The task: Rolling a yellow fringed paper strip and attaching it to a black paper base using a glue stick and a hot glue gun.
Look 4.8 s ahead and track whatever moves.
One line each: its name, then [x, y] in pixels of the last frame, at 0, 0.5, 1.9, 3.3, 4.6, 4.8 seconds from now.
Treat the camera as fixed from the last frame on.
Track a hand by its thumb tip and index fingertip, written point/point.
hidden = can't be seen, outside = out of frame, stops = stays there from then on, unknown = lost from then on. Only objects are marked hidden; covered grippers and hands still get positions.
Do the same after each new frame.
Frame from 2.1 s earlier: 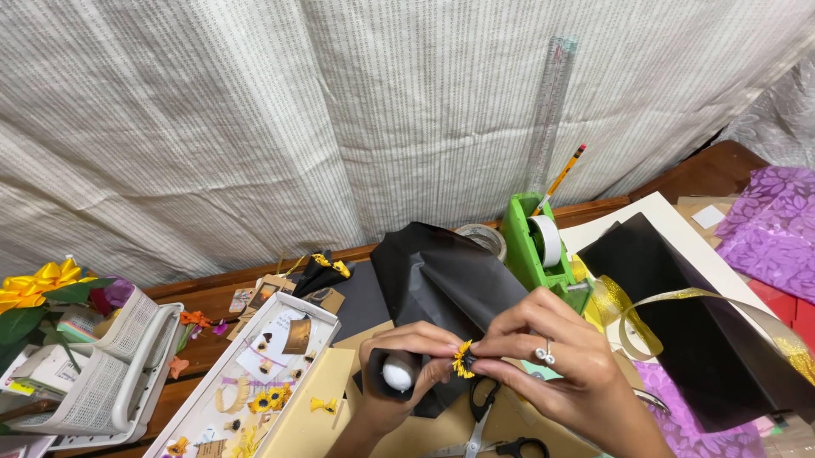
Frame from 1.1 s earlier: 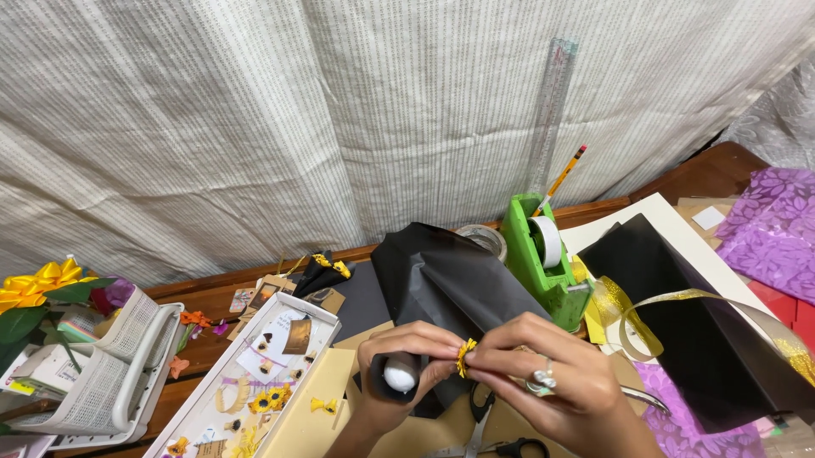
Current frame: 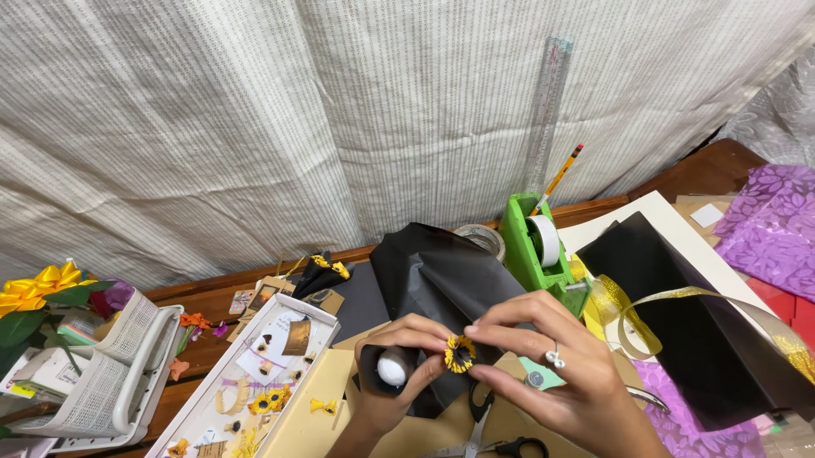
small yellow fringed paper sunflower: [460, 354] [454, 333] [448, 348] [458, 354] [442, 346] [440, 344]
black paper cone with white filling: [388, 370] [382, 361] [376, 363] [385, 370] [370, 361] [368, 360]
left hand: [450, 353]/[451, 349] [454, 356]/[442, 341] [432, 349]/[439, 343] [440, 352]/[446, 349] [424, 346]/[428, 342] [424, 345]/[428, 342]
right hand: [471, 373]/[470, 328] [461, 352]/[466, 342] [505, 345]/[467, 343] [489, 366]/[431, 363] [507, 340]/[470, 336] [508, 351]/[452, 348]

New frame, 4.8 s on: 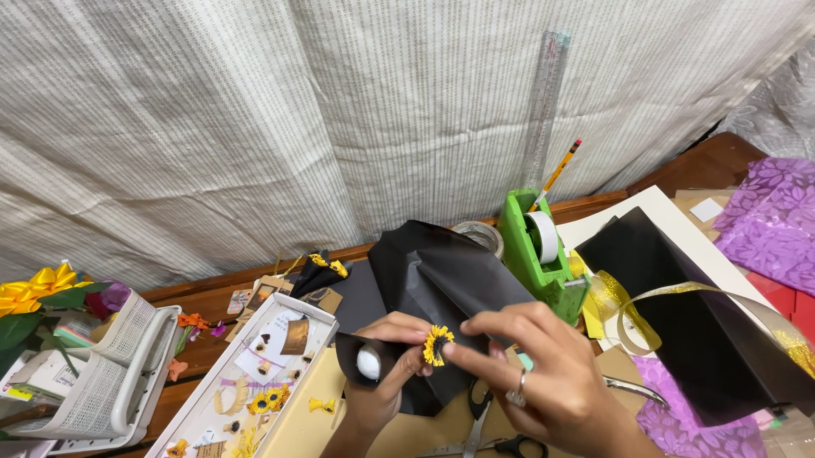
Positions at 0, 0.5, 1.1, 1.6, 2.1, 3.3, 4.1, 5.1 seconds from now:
small yellow fringed paper sunflower: [438, 345] [438, 347] [438, 349] [449, 352] [441, 325] [421, 332] [419, 337] [431, 326]
black paper cone with white filling: [365, 361] [362, 363] [360, 365] [377, 360] [373, 332] [415, 339] stops
left hand: [422, 346]/[426, 342] [421, 347]/[423, 342] [421, 348]/[423, 346] [434, 349]/[435, 343] [429, 334]/[426, 323] [444, 337]/[421, 351] [442, 341]/[413, 355] [464, 334]/[431, 344]
right hand: [506, 352]/[449, 349] [500, 338]/[461, 333] [494, 337]/[467, 319] [436, 393]/[431, 321] [455, 331]/[454, 312] [442, 341]/[436, 339] [438, 357]/[434, 349] [461, 342]/[444, 331]

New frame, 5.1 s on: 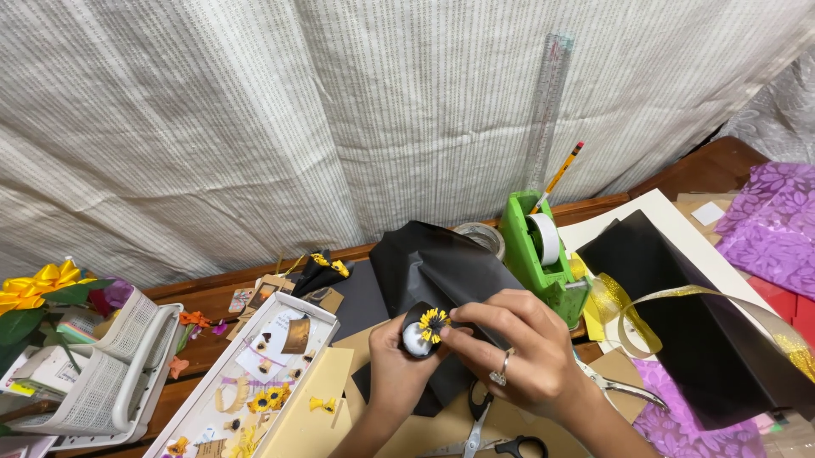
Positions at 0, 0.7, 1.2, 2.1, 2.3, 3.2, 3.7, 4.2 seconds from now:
small yellow fringed paper sunflower: [433, 324] [415, 351] [416, 352] [439, 314] [468, 299] [482, 296] [485, 288] [481, 289]
black paper cone with white filling: [422, 333] [410, 326] [411, 326] [438, 339] [442, 329] [424, 449] stops
left hand: [465, 333]/[432, 344] [452, 328]/[440, 332] [452, 328]/[440, 332] [475, 360]/[452, 354] [447, 321]/[462, 346] unknown
right hand: [463, 341]/[445, 329] [431, 361]/[437, 359] [432, 359]/[430, 360] [461, 328]/[456, 320] [483, 314]/[483, 307] [497, 308]/[497, 299] [501, 300]/[502, 291] [497, 302]/[497, 293]

